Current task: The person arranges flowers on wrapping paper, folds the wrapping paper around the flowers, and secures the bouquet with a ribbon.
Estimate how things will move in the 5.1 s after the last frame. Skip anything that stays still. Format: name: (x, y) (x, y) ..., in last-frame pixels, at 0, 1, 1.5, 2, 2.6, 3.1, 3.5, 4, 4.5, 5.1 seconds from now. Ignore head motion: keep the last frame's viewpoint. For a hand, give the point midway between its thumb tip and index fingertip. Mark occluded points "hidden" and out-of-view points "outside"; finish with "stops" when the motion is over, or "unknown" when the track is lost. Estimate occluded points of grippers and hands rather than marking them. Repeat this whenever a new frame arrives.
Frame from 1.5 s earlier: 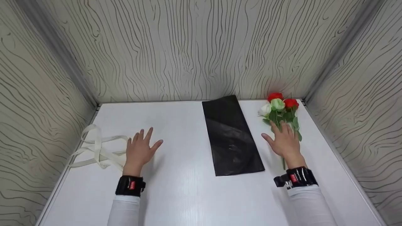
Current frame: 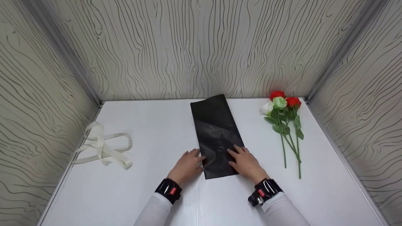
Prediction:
black wrapping paper: (218, 136) (195, 141) (195, 141) (195, 140) (195, 141) (195, 141) (198, 141) (208, 135) (208, 137) (207, 142)
left hand: (208, 167) (188, 178) (188, 173) (186, 171) (184, 168) (189, 172) (189, 176) stops
right hand: (234, 161) (205, 172) (196, 178) (196, 176) (199, 172) (209, 159) (227, 147) (254, 148) (254, 147) (238, 160)

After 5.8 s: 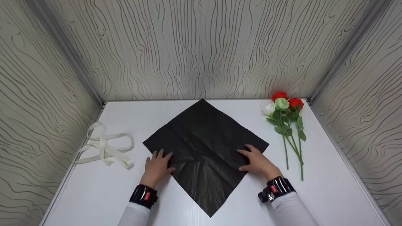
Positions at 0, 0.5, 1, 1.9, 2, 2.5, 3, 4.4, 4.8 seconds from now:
pale green rose: (284, 127) (284, 127) (284, 127) (282, 123) (278, 120) (227, 115) (201, 122) stops

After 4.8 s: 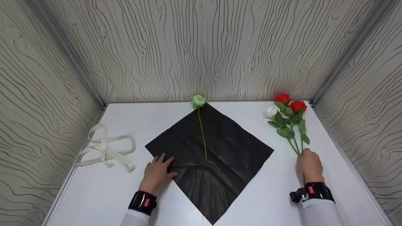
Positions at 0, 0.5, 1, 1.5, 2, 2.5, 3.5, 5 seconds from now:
red rose: (301, 129) (302, 129) (305, 128) (281, 104) (233, 109) (215, 114) (209, 122) (211, 123)
right hand: (307, 163) (310, 163) (309, 156) (284, 138) (238, 137) (221, 141) (215, 145) (299, 156)

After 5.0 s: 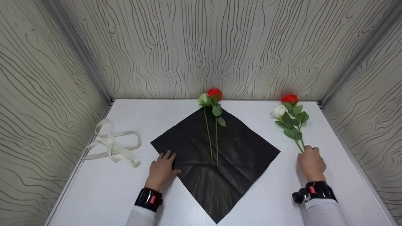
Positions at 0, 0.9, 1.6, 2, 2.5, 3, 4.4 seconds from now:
red rose: (298, 123) (300, 121) (304, 107) (274, 98) (225, 101) (211, 110) (209, 112)
right hand: (306, 158) (314, 164) (300, 153) (268, 148) (229, 152) (217, 155) (264, 145)

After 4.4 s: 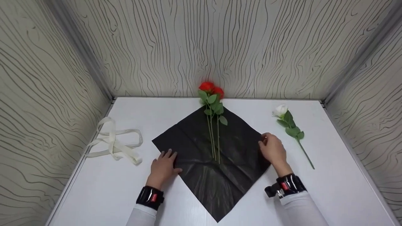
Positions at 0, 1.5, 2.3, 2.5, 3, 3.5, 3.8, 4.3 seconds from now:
white rose: (293, 131) (288, 130) (254, 117) (242, 118) (227, 120) (222, 122) stops
right hand: (265, 144) (301, 165) (256, 150) (245, 151) (231, 151) (227, 152) stops

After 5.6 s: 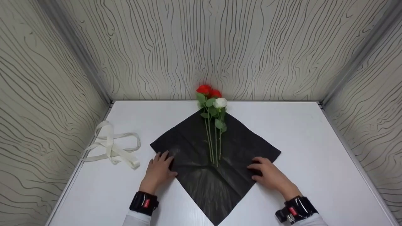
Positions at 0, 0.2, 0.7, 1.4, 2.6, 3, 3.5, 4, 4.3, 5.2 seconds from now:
black wrapping paper: (215, 156) (215, 156) (216, 156) (215, 156) (215, 144) stops
left hand: (180, 170) (184, 172) (192, 180) (192, 181) (189, 166) (189, 166) (191, 156) (213, 176) (215, 177) (218, 174)
right hand: (255, 177) (255, 185) (254, 185) (253, 181) (256, 169) (256, 169) (255, 164) (255, 161) (251, 160) (227, 165)

